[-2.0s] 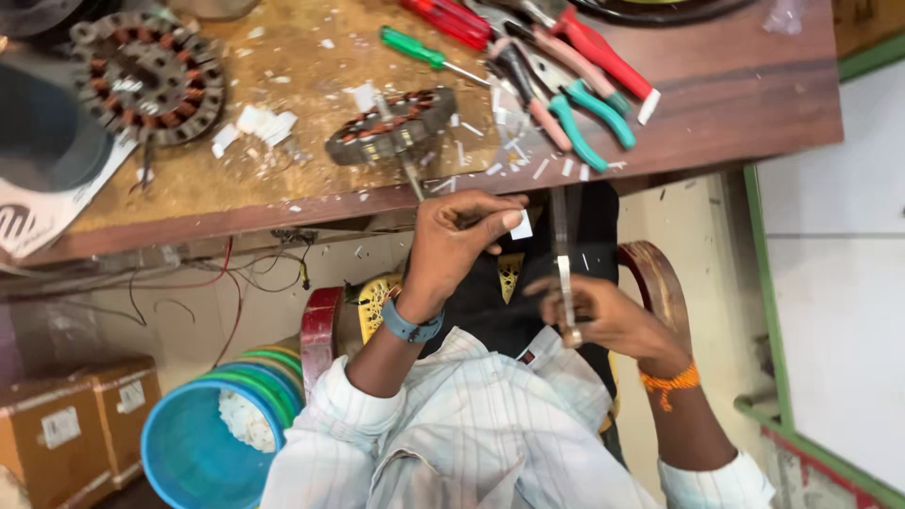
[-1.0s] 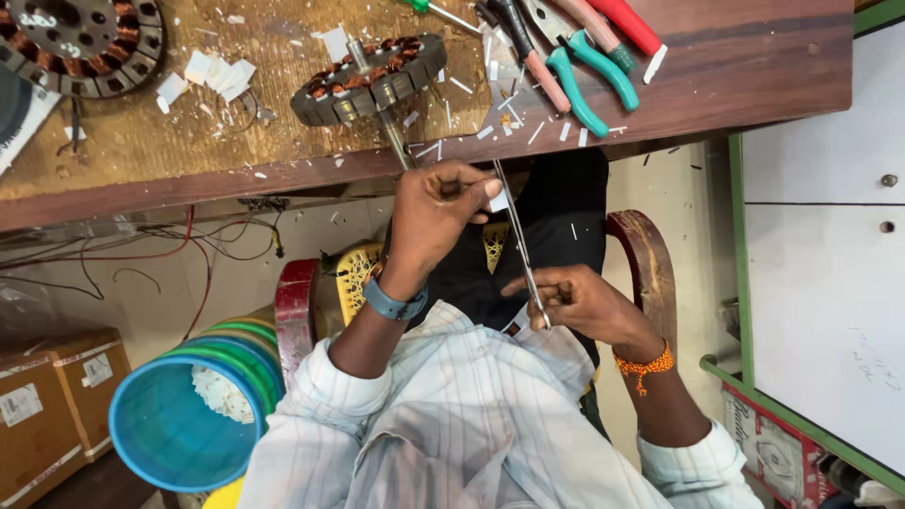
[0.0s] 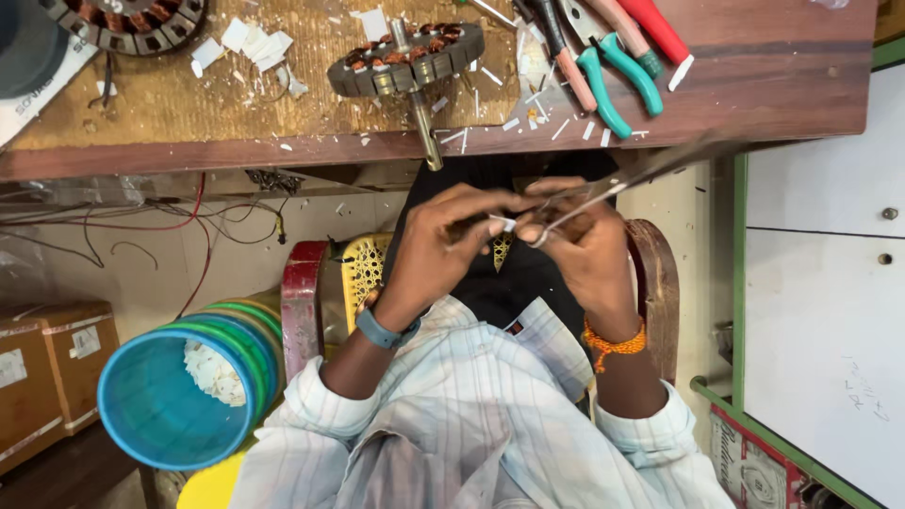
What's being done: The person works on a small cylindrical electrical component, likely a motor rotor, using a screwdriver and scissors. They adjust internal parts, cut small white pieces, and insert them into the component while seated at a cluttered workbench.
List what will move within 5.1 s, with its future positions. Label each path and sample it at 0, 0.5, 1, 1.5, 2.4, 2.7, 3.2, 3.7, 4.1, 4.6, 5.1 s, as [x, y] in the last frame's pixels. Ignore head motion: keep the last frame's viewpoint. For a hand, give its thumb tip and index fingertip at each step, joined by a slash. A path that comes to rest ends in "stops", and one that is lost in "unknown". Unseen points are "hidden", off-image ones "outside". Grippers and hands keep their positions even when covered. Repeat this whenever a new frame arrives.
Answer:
steel scissors: [629, 181] [585, 223] [629, 196] [547, 229] [493, 244] [493, 244] [673, 200] [663, 190] [518, 251] [490, 255] [771, 148]
small white insulation paper piece: [506, 223] [490, 216] [516, 215] [502, 201] [468, 192] [467, 193] [508, 186] [532, 223] [493, 203] [471, 203] [459, 193]
left hand: [501, 225]/[514, 196] [504, 214]/[497, 205] [502, 228]/[509, 213] [495, 193]/[495, 186] [460, 179]/[460, 180] [460, 179]/[460, 180] [498, 192]/[500, 192] [519, 230]/[522, 214] [479, 201]/[483, 195] [466, 197]/[467, 196] [442, 193]/[450, 194]
right hand: [521, 231]/[533, 189] [506, 229]/[514, 220] [508, 218]/[520, 202] [512, 306]/[492, 255] [501, 315]/[474, 295] [520, 317]/[487, 303] [543, 223]/[562, 186] [542, 227]/[560, 211] [511, 340]/[492, 272] [505, 333]/[489, 298] [723, 235]/[731, 200]

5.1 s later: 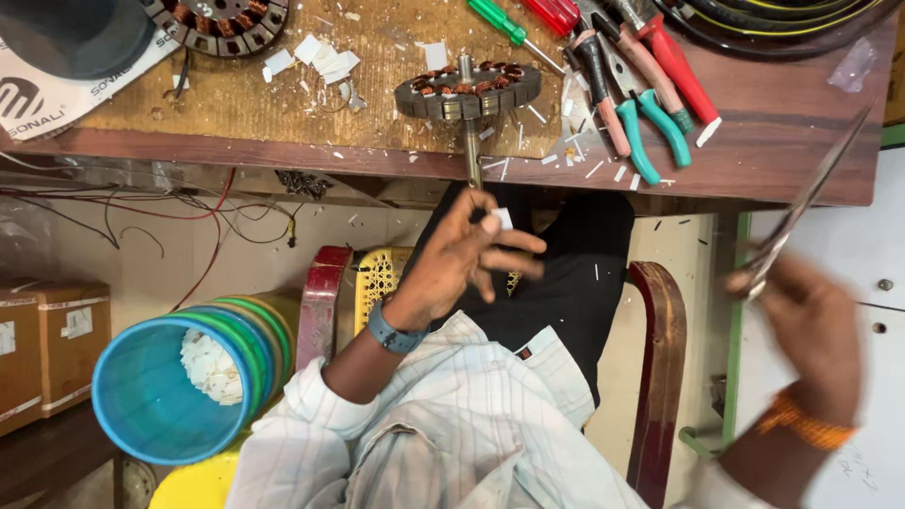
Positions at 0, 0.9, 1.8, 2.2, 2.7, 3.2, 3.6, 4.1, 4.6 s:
steel scissors: [796, 212] [809, 107] stops
small white insulation paper piece: [502, 219] [520, 235] [511, 230] [525, 230] [518, 232] [510, 241] [520, 246] [530, 235] [539, 233]
left hand: [487, 217]/[492, 219] [512, 235]/[514, 232] [500, 230]/[501, 226] [520, 230]/[517, 222] [508, 238]/[509, 226] [506, 243]/[508, 241] [507, 246]/[508, 241] [523, 235]/[521, 234] [541, 243]/[535, 228]
right hand: [738, 286]/[747, 255] [526, 239]/[532, 221] [518, 231]/[516, 223] [534, 229]/[532, 221] [523, 229]/[528, 219] [518, 244]/[525, 235] [524, 253]/[526, 242] [540, 230]/[538, 225] [539, 236]/[544, 227]

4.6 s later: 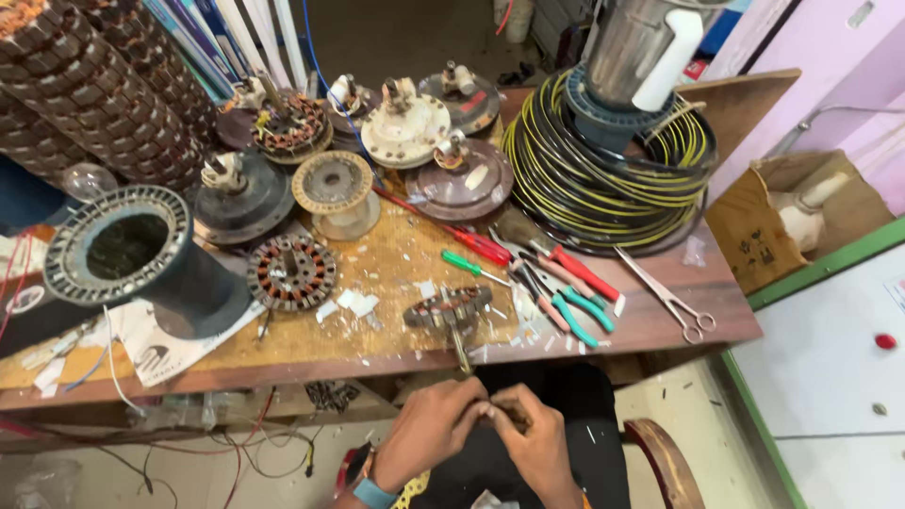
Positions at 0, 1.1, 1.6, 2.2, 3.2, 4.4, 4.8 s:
copper-wound motor stator with shaft: [447, 307] [447, 307] [447, 308] [445, 297] [439, 303] [447, 345] [440, 353]
small white insulation paper piece: [488, 406] hidden [539, 352] [460, 313] [454, 317] [498, 327] [474, 356]
left hand: [485, 409]/[479, 399] [471, 435]/[466, 431] [442, 336]/[446, 291] [449, 316]/[434, 244] [442, 307]/[436, 287] [451, 379]/[424, 292] [451, 385]/[422, 293]
right hand: [494, 411]/[496, 404] [481, 446]/[478, 448] [542, 345]/[547, 336] [466, 310]/[469, 309] [465, 311]/[465, 309] [494, 326]/[504, 323] [479, 358]/[482, 349]

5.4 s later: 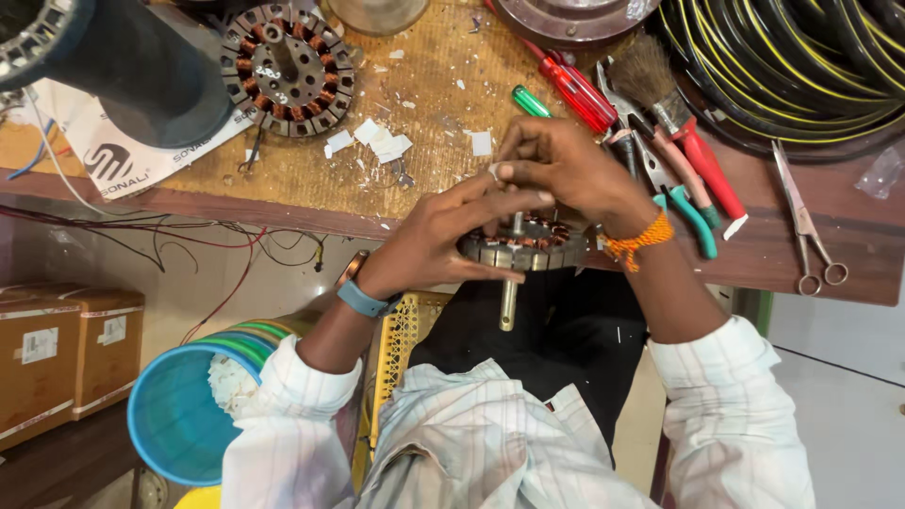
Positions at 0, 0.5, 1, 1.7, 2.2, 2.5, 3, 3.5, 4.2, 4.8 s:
copper-wound motor stator with shaft: [520, 245] [501, 194] [506, 187] [497, 200] [499, 210] [501, 207] [504, 212] [503, 204] [510, 211] [541, 260]
small white insulation paper piece: [495, 171] [599, 184] [529, 218] [512, 232] [507, 247] [510, 241] [514, 247] [521, 242] [672, 187] hidden
left hand: [516, 284]/[536, 198] [489, 197]/[501, 160] [493, 196]/[500, 153] [482, 216]/[487, 215] [480, 219]/[485, 209] [487, 224]/[474, 170] [505, 227]/[496, 187] [504, 235]/[496, 180] [503, 233]/[473, 143] [537, 295]/[543, 275]
right hand: [493, 169]/[500, 169] [634, 173]/[650, 166] [548, 213]/[547, 217] [518, 223]/[529, 231] [510, 240]/[525, 246] [516, 232]/[527, 239] [515, 240]/[531, 245] [523, 228]/[533, 230] [667, 193]/[686, 194] [709, 243]/[683, 259]

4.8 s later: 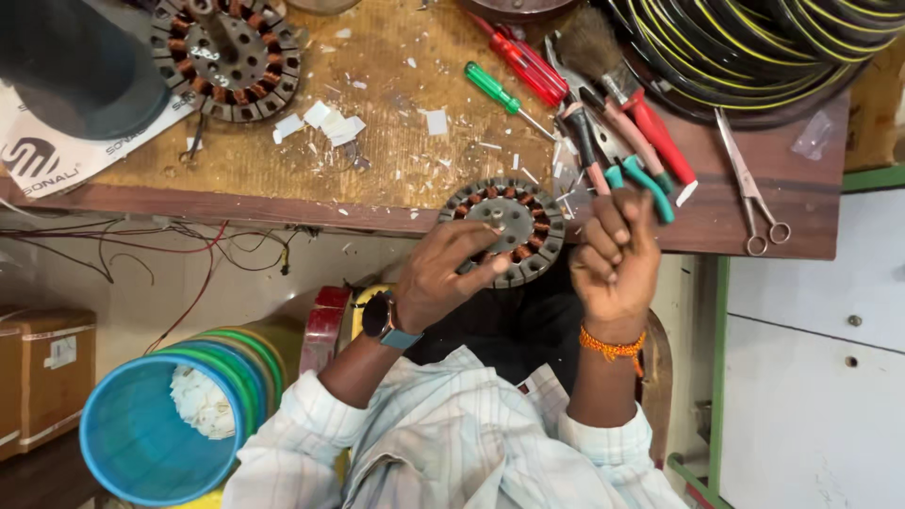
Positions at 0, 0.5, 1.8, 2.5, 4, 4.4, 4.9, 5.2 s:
copper-wound motor stator with shaft: [501, 230] [501, 232] [460, 155] [467, 142] [467, 165] [463, 156] [469, 155] [412, 126]
left hand: [500, 267]/[502, 245] [489, 268]/[465, 223] [450, 178]/[377, 91] [452, 168]/[418, 73] [449, 212]/[438, 140] [431, 194]/[432, 120] [434, 173]/[438, 132] [380, 153]/[372, 118]
right hand: [659, 201]/[637, 219] [505, 287]/[524, 262] [595, 131]/[590, 142] [513, 223]/[512, 223] [535, 145]/[529, 127] [459, 286]/[446, 284] [548, 93]/[542, 110] [592, 87]/[570, 95]

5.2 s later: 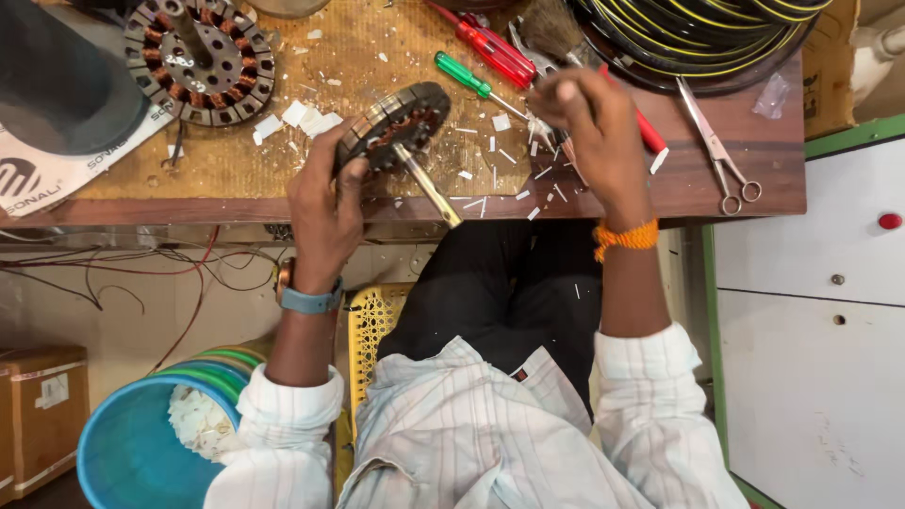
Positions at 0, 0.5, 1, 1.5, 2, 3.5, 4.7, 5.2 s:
copper-wound motor stator with shaft: [393, 129] [405, 128] [430, 146] [404, 123] [412, 113] [430, 108] [435, 124] [436, 120]
small white insulation paper piece: hidden hidden [536, 220] hidden hidden [449, 115] [449, 126] [448, 124]
left hand: [364, 156]/[353, 124] [378, 155]/[378, 112] [404, 164]/[427, 124] [379, 140]/[381, 105] [385, 130]/[387, 93] [432, 126]/[432, 76] [446, 139]/[426, 102] [446, 140]/[427, 104]
right hand: [561, 80]/[541, 90] [516, 132]/[491, 107] [549, 176]/[548, 164] [441, 145]/[435, 140] [443, 128]/[440, 123] [475, 114]/[460, 107] [465, 139]/[459, 128] [478, 132]/[458, 127]

